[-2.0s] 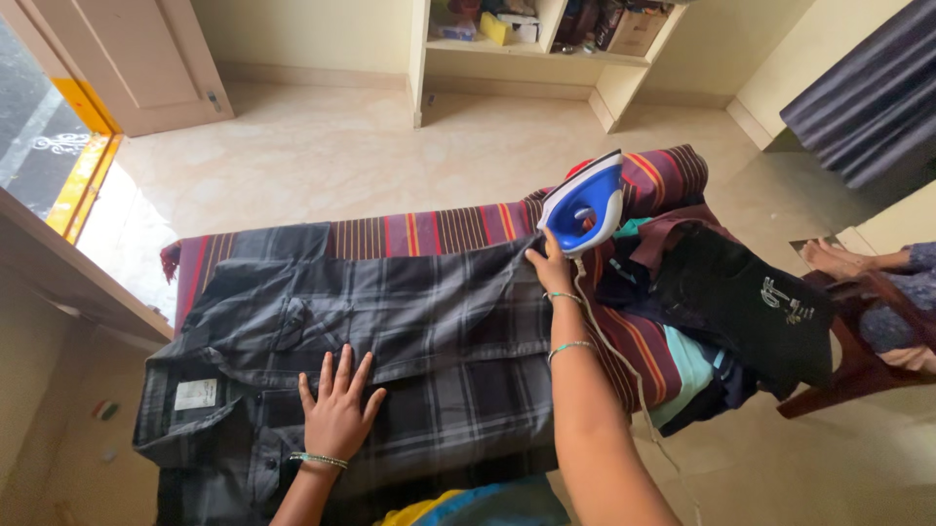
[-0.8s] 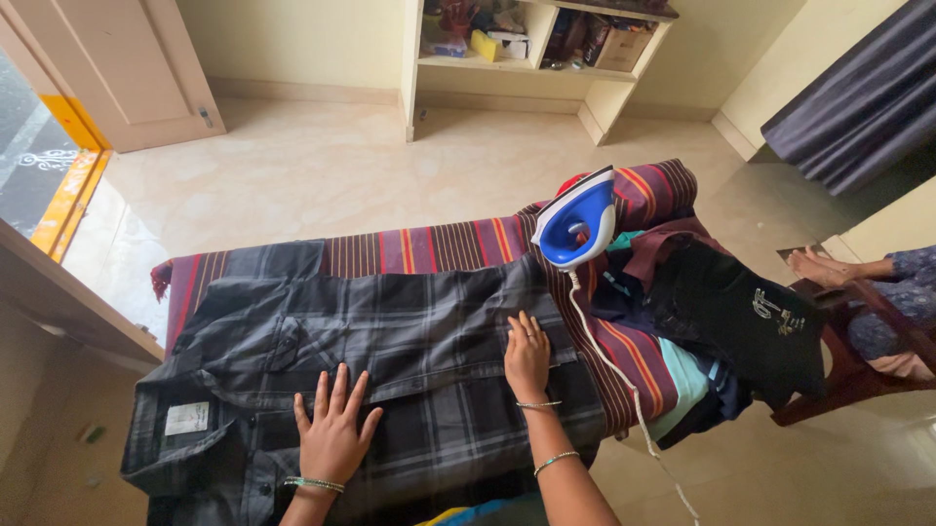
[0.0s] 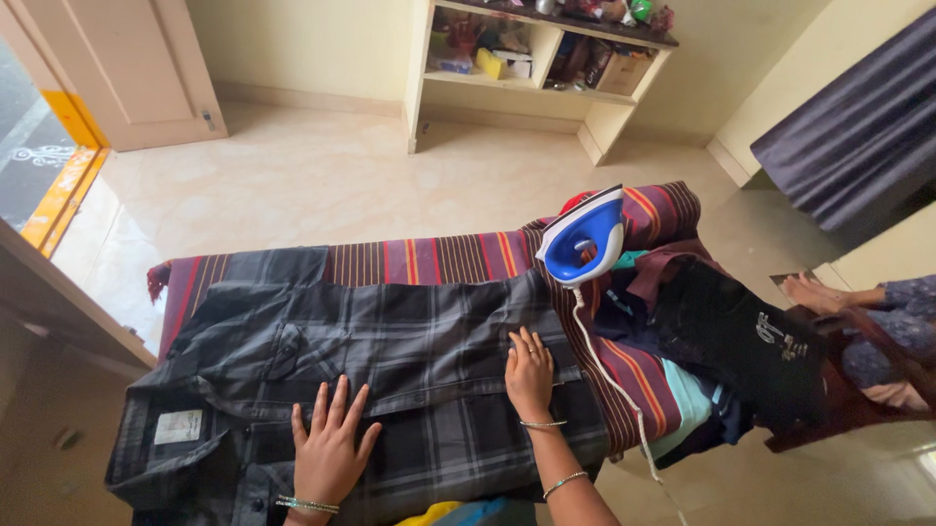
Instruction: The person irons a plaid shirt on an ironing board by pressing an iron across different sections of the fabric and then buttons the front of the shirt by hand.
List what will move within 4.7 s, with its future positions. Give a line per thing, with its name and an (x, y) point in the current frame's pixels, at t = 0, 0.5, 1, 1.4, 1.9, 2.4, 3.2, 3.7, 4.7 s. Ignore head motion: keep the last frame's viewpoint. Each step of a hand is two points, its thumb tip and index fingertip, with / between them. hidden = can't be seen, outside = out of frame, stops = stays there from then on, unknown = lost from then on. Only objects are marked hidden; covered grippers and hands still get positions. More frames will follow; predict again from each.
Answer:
grey plaid shirt: (366, 394) (366, 394) (366, 394) (366, 394) (366, 394) (366, 394) (366, 394) (366, 394) (344, 417)
left hand: (378, 425)/(362, 385) (377, 428)/(361, 388) (376, 430)/(362, 387) (375, 429)/(362, 385) (376, 430)/(363, 386) (410, 442)/(407, 407) (422, 440)/(412, 402) (421, 432)/(406, 393) (100, 418)/(49, 407)
right hand: (512, 349)/(514, 334) (508, 346)/(510, 331) (508, 350)/(510, 334) (508, 350)/(510, 334) (509, 350)/(512, 334) (511, 351)/(513, 334) (508, 353)/(511, 337) (509, 355)/(511, 338) (542, 361)/(556, 341)

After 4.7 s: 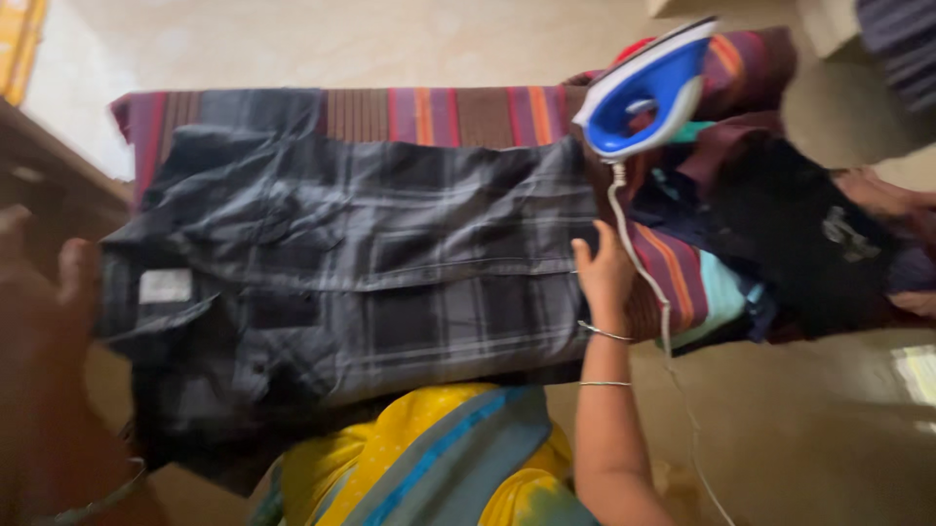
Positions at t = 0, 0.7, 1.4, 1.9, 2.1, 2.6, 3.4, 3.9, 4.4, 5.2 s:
blue and white iron: (643, 94) (643, 94) (643, 94) (643, 94) (643, 94) (643, 94) (643, 94) (643, 94) (647, 87) (634, 125)
grey plaid shirt: (358, 275) (356, 258) (367, 254) (357, 258) (361, 253) (322, 229) (358, 263) (366, 261) (372, 253) (338, 259)
left hand: (80, 243)/(16, 223) (137, 275)/(109, 264) (226, 309)/(240, 309) (299, 306)/(308, 298) (295, 329)/(306, 327) (266, 279)/(258, 257) (131, 276)/(78, 262) (168, 225)/(102, 209) (192, 228)/(174, 227) (408, 275)/(406, 271)
right hand: (577, 241)/(598, 221) (611, 257)/(622, 235) (604, 295)/(607, 275) (405, 301)/(374, 269) (442, 305)/(423, 285) (643, 307)/(628, 293) (611, 271)/(630, 253) (650, 168)/(705, 136) (654, 101)/(686, 85) (652, 136)/(672, 117)

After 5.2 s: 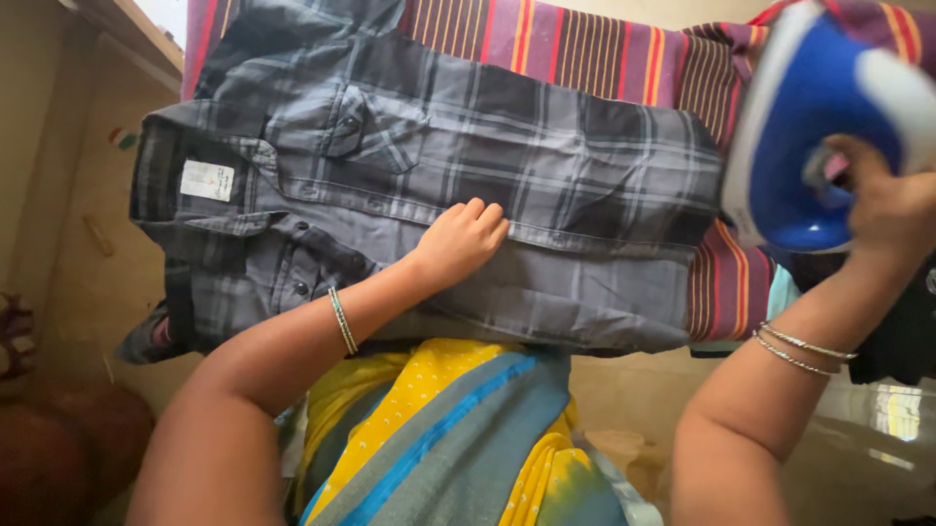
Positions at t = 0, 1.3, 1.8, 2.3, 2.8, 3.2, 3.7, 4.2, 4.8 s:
blue and white iron: (826, 131) (267, 75) (361, 210) (337, 240) (312, 224) (312, 149) (275, 120) (322, 192) (408, 54)
grey plaid shirt: (424, 207) (440, 163) (428, 210) (444, 199) (447, 189) (455, 201) (445, 191) (452, 192) (438, 195)
left hand: (491, 239)/(491, 234) (513, 282)/(522, 252) (312, 212)/(313, 186) (216, 141)/(220, 137) (240, 105)/(217, 102) (234, 131)/(201, 125) (215, 127)/(169, 99) (198, 115)/(170, 94) (217, 102)/(201, 68)
right hand: (843, 152)/(878, 133) (246, 55)/outside (381, 179)/(380, 124) (401, 214)/(353, 169) (317, 196)/(261, 145) (300, 127)/(243, 62) (242, 94)/(221, 24) (310, 163)/(315, 113) (413, 38)/outside

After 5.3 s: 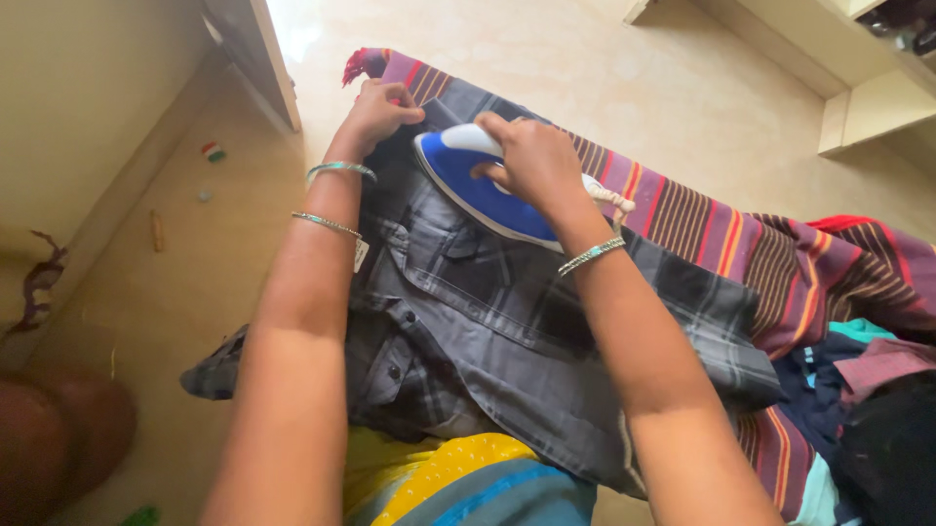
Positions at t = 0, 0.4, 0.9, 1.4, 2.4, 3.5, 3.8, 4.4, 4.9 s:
blue and white iron: (494, 184) (536, 213) (566, 220) (482, 174) (546, 350) (567, 360) (547, 292) (594, 294) (581, 282)
grey plaid shirt: (505, 307) (491, 307) (486, 304) (495, 301) (514, 322) stops
left hand: (419, 117)/(408, 111) (411, 112)/(401, 114) (407, 110)/(399, 116) (413, 112)/(408, 115) (462, 203)/(474, 197) (495, 236)/(501, 221) (501, 208)/(510, 176) (508, 200)/(524, 166) (530, 222)/(540, 196)
right hand: (474, 176)/(481, 123) (521, 208)/(525, 163) (549, 212)/(565, 167) (458, 161)/(471, 114) (538, 327)/(528, 277) (569, 330)/(565, 299) (547, 240)/(550, 209) (602, 246)/(605, 215) (596, 227)/(601, 201)

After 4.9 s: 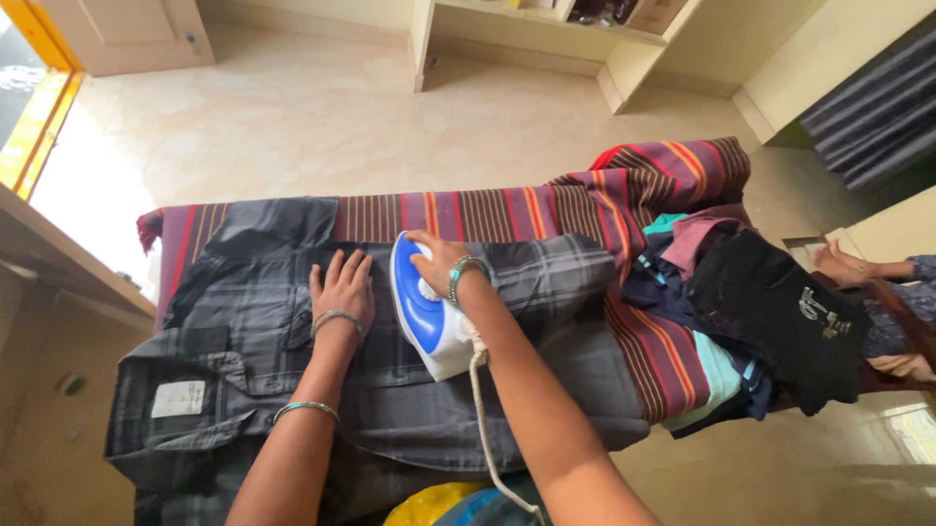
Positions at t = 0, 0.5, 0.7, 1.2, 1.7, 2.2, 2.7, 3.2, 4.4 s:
blue and white iron: (431, 304) (447, 339) (458, 322) (455, 331) (456, 338) (473, 336) (377, 267) (443, 272) (438, 276)
grey plaid shirt: (366, 373) (371, 366) (383, 358) (386, 372) stops
left hand: (369, 280)/(366, 255) (364, 255)/(362, 239) (375, 225)/(372, 220) (387, 250)/(375, 241) (375, 285)/(366, 256) (345, 279)/(336, 254) (297, 261)/(276, 238) (308, 258)/(296, 243) (301, 257)/(302, 250)
right hand: (414, 255)/(409, 233) (428, 297)/(420, 270) (440, 291)/(434, 260) (439, 302)/(429, 268) (437, 319)/(419, 280) (450, 333)/(458, 294) (337, 222)/(365, 235) (420, 239)/(440, 249) (413, 232)/(425, 243)

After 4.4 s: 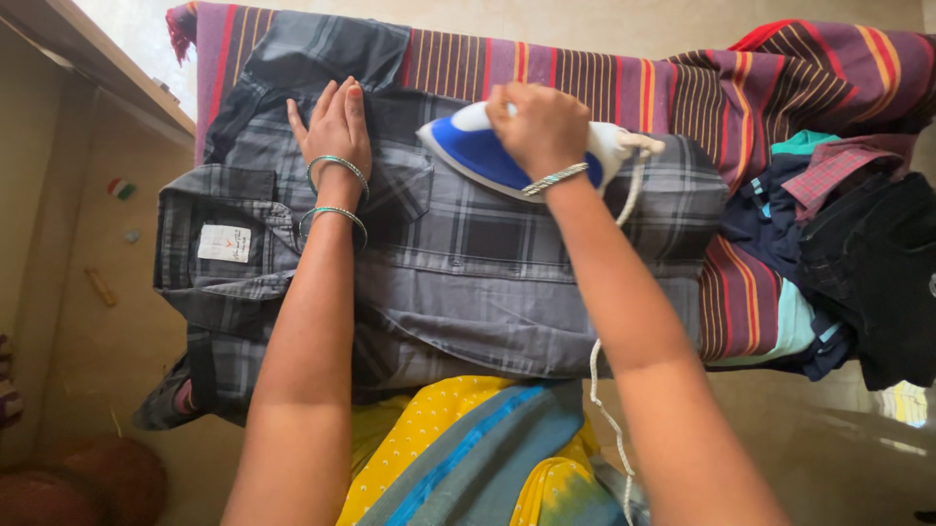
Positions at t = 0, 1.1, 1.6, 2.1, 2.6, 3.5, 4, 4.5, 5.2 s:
blue and white iron: (515, 152) (444, 138) (479, 199) (508, 222) (577, 235) (547, 237) (573, 239) (556, 185) (554, 209)
left hand: (354, 91)/(354, 82) (335, 84)/(338, 56) (385, 107)/(371, 81) (394, 169)/(380, 124) (426, 172)/(404, 131) (365, 131)/(381, 113) (445, 194)/(426, 146) stops
right hand: (499, 86)/(508, 105) (397, 58)/(423, 84) (446, 140)/(468, 159) (482, 167)/(501, 181) (565, 184)/(572, 192) (520, 199)/(537, 210) (545, 239)/(566, 202) (523, 168)/(558, 137) (528, 212)/(548, 166)

